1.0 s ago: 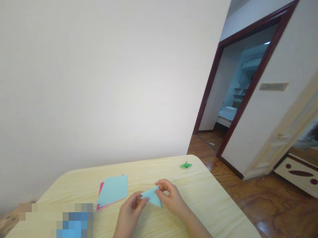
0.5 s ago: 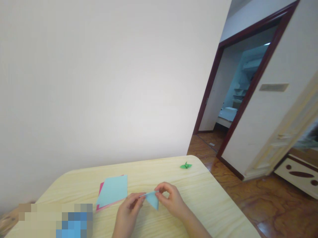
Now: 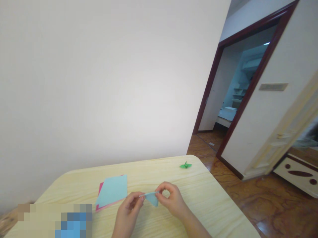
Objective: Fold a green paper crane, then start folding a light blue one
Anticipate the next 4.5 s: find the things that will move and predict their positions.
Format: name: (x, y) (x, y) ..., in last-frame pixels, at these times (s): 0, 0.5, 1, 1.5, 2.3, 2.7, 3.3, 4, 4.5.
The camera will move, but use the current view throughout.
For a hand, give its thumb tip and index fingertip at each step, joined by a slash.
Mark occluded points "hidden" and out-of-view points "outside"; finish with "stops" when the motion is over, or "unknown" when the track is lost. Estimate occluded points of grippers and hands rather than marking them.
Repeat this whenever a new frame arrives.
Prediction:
folded light blue origami paper: (152, 198) (152, 198) (151, 200) (152, 201) (151, 203) (151, 203) (152, 203) (148, 213) (142, 208)
left hand: (145, 197)/(145, 197) (145, 197)/(145, 199) (147, 201)/(146, 196) (147, 200)/(147, 201) (148, 201)/(148, 203) (147, 202)/(147, 203) (148, 201)/(147, 205) (148, 200)/(147, 204) (144, 196)/(142, 204)
right hand: (157, 194)/(156, 194) (158, 194)/(156, 194) (157, 196)/(155, 197) (157, 196)/(155, 197) (157, 198)/(154, 199) (156, 198)/(155, 198) (154, 195)/(156, 197) (150, 204)/(150, 209) (152, 207)/(152, 212)

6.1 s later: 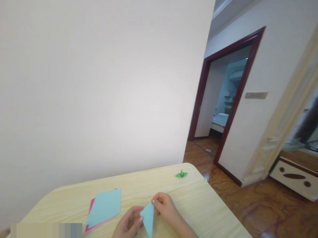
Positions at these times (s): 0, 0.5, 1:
right hand: (150, 198)/(153, 204) (152, 197)/(152, 208) (151, 198)/(150, 212)

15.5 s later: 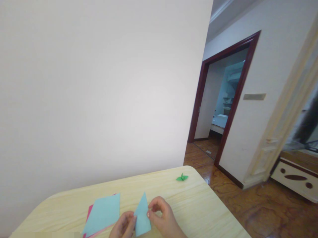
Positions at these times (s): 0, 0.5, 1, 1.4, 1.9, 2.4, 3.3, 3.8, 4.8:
folded light blue origami paper: (143, 217) (145, 217) (147, 215) (145, 216) (145, 214) (141, 212) (147, 225) (149, 228) (148, 225)
right hand: (148, 213)/(150, 210) (146, 220)/(144, 213) (145, 222)/(141, 219) (146, 224)/(142, 223) (152, 222)/(144, 225) (147, 221)/(144, 213) (147, 222)/(145, 213) (145, 223)/(143, 222) (143, 225)/(142, 218)

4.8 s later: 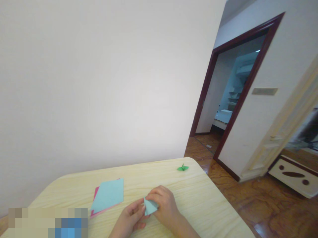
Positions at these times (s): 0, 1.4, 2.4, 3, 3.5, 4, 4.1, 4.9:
folded light blue origami paper: (150, 207) (149, 204) (145, 195) (142, 197) (141, 199) (145, 201) (145, 201) (138, 195)
left hand: (147, 207)/(149, 201) (146, 203)/(149, 200) (142, 198)/(141, 196) (138, 196)/(141, 196) (139, 197)/(140, 198) unknown
right hand: (146, 207)/(145, 201) (148, 209)/(147, 202) (146, 201)/(148, 188) (148, 213)/(147, 196) (150, 206)/(146, 199) (149, 207)/(145, 203) (148, 208)/(145, 205) (146, 205)/(145, 204)

